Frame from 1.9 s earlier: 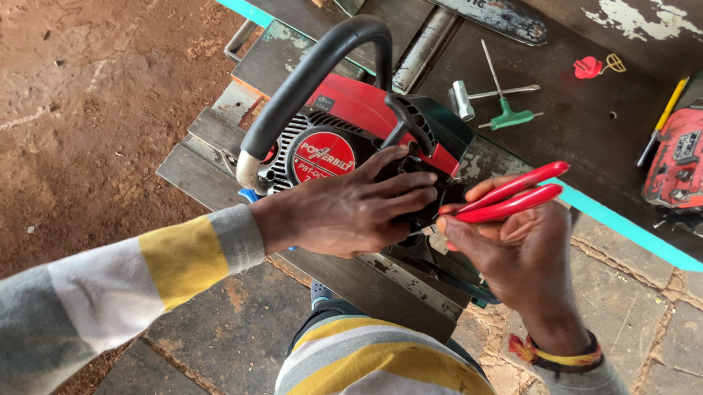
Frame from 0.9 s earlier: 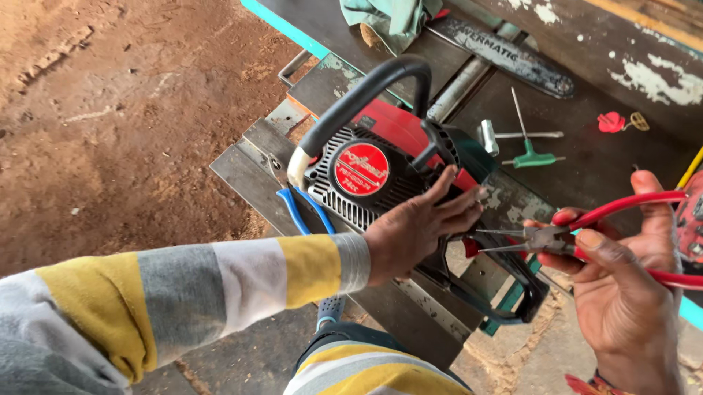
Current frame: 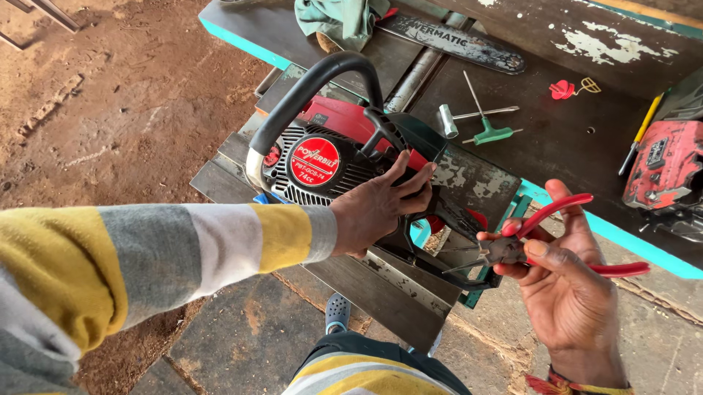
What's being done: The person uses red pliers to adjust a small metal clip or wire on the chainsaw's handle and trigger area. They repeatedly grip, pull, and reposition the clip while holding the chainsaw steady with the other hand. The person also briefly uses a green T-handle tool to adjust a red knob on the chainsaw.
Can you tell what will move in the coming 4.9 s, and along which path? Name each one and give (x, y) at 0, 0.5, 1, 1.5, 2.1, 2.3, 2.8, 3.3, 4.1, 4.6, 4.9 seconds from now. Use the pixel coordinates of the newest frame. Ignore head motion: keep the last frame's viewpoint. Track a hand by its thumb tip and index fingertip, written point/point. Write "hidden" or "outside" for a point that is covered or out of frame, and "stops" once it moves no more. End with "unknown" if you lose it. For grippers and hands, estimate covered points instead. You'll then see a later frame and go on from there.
red-handled pliers: (533, 248) (528, 253) (490, 250) (477, 240) (487, 240) (466, 234) (459, 227) (459, 231) (469, 240) (470, 242) (456, 232)
left hand: (361, 256)/(366, 211) (351, 255)/(359, 225) (360, 259)/(360, 232) (373, 259)/(370, 245) (378, 257)/(376, 241) (380, 258)/(379, 243) (373, 264)/(384, 247) (376, 261)/(381, 245) (378, 260)/(376, 248) (376, 263)/(372, 248) (363, 224)/(368, 219)
right hand: (544, 247)/(551, 186) (528, 270)/(544, 206) (474, 258)/(510, 207) (454, 242)/(501, 199) (491, 217)/(561, 195) (455, 215)/(529, 201) (434, 209)/(508, 191) (429, 210)/(506, 192) (470, 216)/(502, 214) (472, 219)/(501, 218) (459, 205)/(483, 206)

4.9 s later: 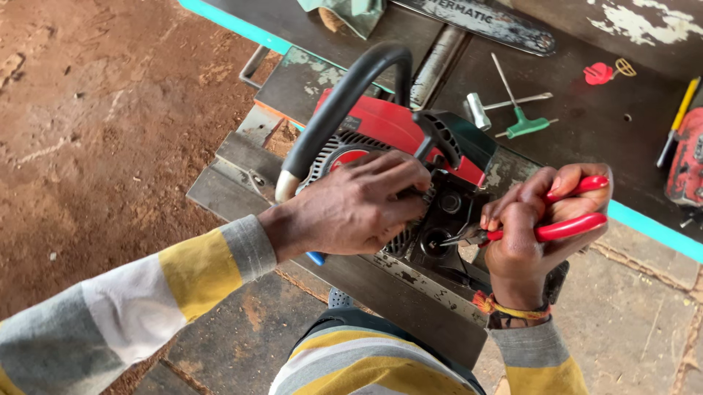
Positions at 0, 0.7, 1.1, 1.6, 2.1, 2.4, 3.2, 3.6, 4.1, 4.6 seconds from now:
red-handled pliers: (522, 223) (462, 187) (458, 164) (498, 206) (495, 173) (488, 168) (475, 167) (444, 155) (416, 181) (396, 207)
red and black chainsaw: (401, 176) (387, 175) (373, 174) (388, 173) (389, 177) stops
left hand: (409, 220)/(416, 215) (396, 219)/(409, 201) (389, 206)/(400, 146) (426, 230)/(452, 153) (458, 226)/(479, 120) (442, 136)/(479, 107) (526, 221)/(490, 73) (492, 148)/(492, 128) (443, 146)/(454, 145) (406, 172)/(411, 130)
right hand: (524, 194)/(554, 194) (446, 176)/(462, 166) (439, 159)/(451, 150) (478, 186)/(507, 177) (471, 162)/(492, 158) (447, 147)/(483, 154) (421, 160)/(459, 138) (465, 230)/(542, 93) (464, 250)/(470, 213) (465, 235)/(469, 207)

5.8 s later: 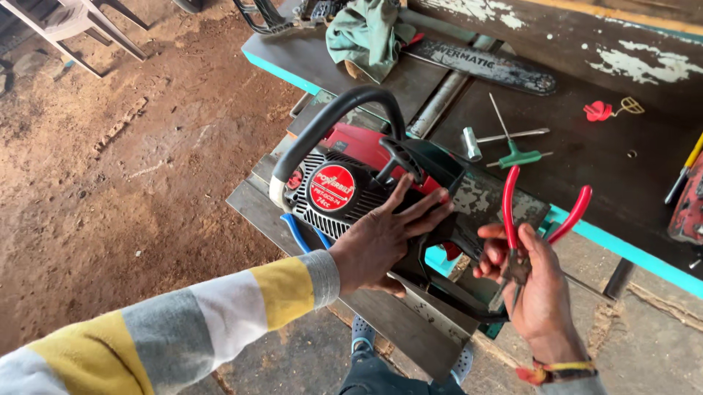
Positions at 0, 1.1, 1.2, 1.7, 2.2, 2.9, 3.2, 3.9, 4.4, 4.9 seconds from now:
red-handled pliers: (521, 244) (522, 260) (521, 261) (517, 270) (509, 267) (517, 257) (505, 266) (500, 300) (513, 293) (477, 281)
left hand: (397, 296)/(395, 234) (376, 277)/(384, 245) (377, 283)/(373, 253) (386, 269)/(379, 261) (390, 267)/(388, 261) (399, 274)/(397, 267) (387, 273)/(388, 254) (368, 280)/(360, 267) (378, 282)/(370, 270) (372, 286)/(373, 270)
right hand: (529, 228)/(486, 235) (527, 241)/(485, 249) (527, 244)/(486, 251) (520, 256)/(478, 260) (515, 267)/(475, 258) (506, 265)/(490, 246) (485, 273)/(499, 237) (472, 293)/(503, 283) (511, 338)/(541, 269) (467, 308)/(502, 255)

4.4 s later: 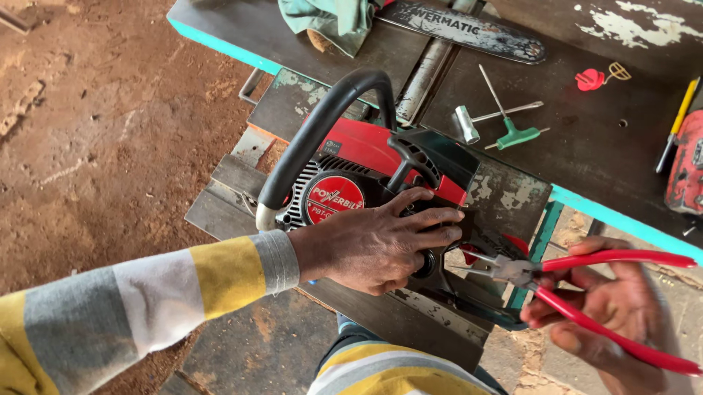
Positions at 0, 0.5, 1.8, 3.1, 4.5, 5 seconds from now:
red-handled pliers: (549, 280) (519, 277) (507, 271) (515, 240) (403, 211) (354, 260)
left hand: (402, 285)/(391, 273) (396, 290)/(393, 272) (414, 279)/(404, 263) (463, 257)/(478, 196) (437, 175)/(417, 181) (371, 214)/(366, 226)
right hand: (556, 329)/(574, 251) (515, 308)/(540, 245) (472, 276)/(511, 245) (474, 249)/(505, 230) (416, 282)/(428, 234) (487, 274)/(484, 231)

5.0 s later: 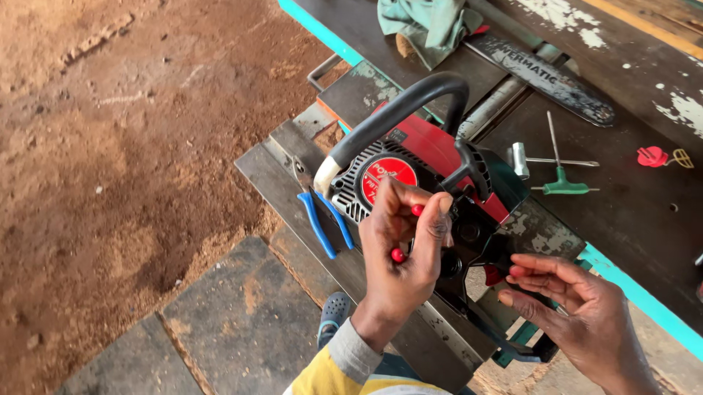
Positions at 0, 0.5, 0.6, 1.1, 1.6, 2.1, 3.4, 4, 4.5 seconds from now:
red-handled pliers: (411, 236) (420, 259) (420, 260) (430, 258) (422, 263) (413, 243) (423, 213) (399, 226) (411, 233)
green T-handle tool: (560, 172) (560, 172) (560, 172) (560, 172) (560, 172) (581, 168) hidden (534, 223) (504, 230)
left hand: (443, 199)/(432, 209) (446, 217)/(434, 223) (446, 218)/(431, 222) (459, 219)/(441, 225) (452, 222)/(436, 232) (441, 203)/(429, 214) (453, 176)/(440, 192) (424, 190)/(414, 205) (437, 194)/(422, 209)
right hand: (510, 300)/(517, 261) (482, 289)/(486, 253) (479, 286)/(482, 252) (474, 280)/(472, 252) (539, 226)/(536, 206) (576, 178)/(591, 172) (510, 289)/(504, 268) (548, 243)/(537, 208) (516, 240)/(511, 212)

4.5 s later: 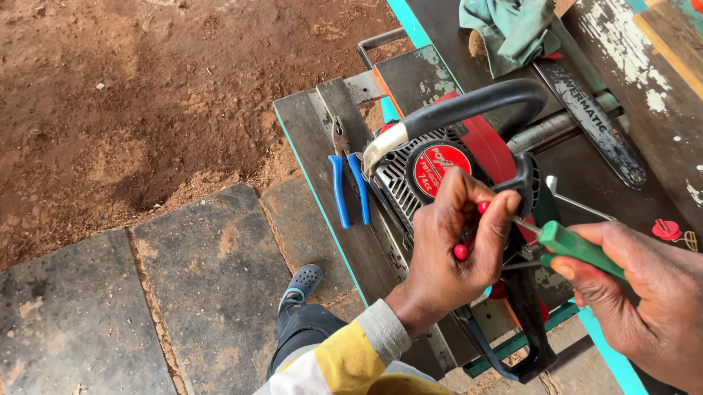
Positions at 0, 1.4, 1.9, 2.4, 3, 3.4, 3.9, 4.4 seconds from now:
red-handled pliers: (470, 233) (531, 278) (526, 289) (467, 245) (481, 249) (470, 248) stops
green T-handle tool: (555, 255) outside (698, 317) outside outside (702, 336) (655, 335) (636, 329)
left hand: (512, 201)/(487, 212) (575, 270)/(546, 261) (569, 295)/(544, 276) (515, 217)/(492, 225) (530, 217)/(504, 224) (517, 210)/(494, 220) (514, 206)/(494, 216) (521, 208)/(500, 216)
right hand: (562, 266)/(560, 239) (681, 291)/(693, 295) (676, 298)/(681, 314) (693, 325)/outside (674, 313)/(687, 320) (631, 318)/(636, 322) (583, 313)/(576, 302) (568, 314)/(567, 301)

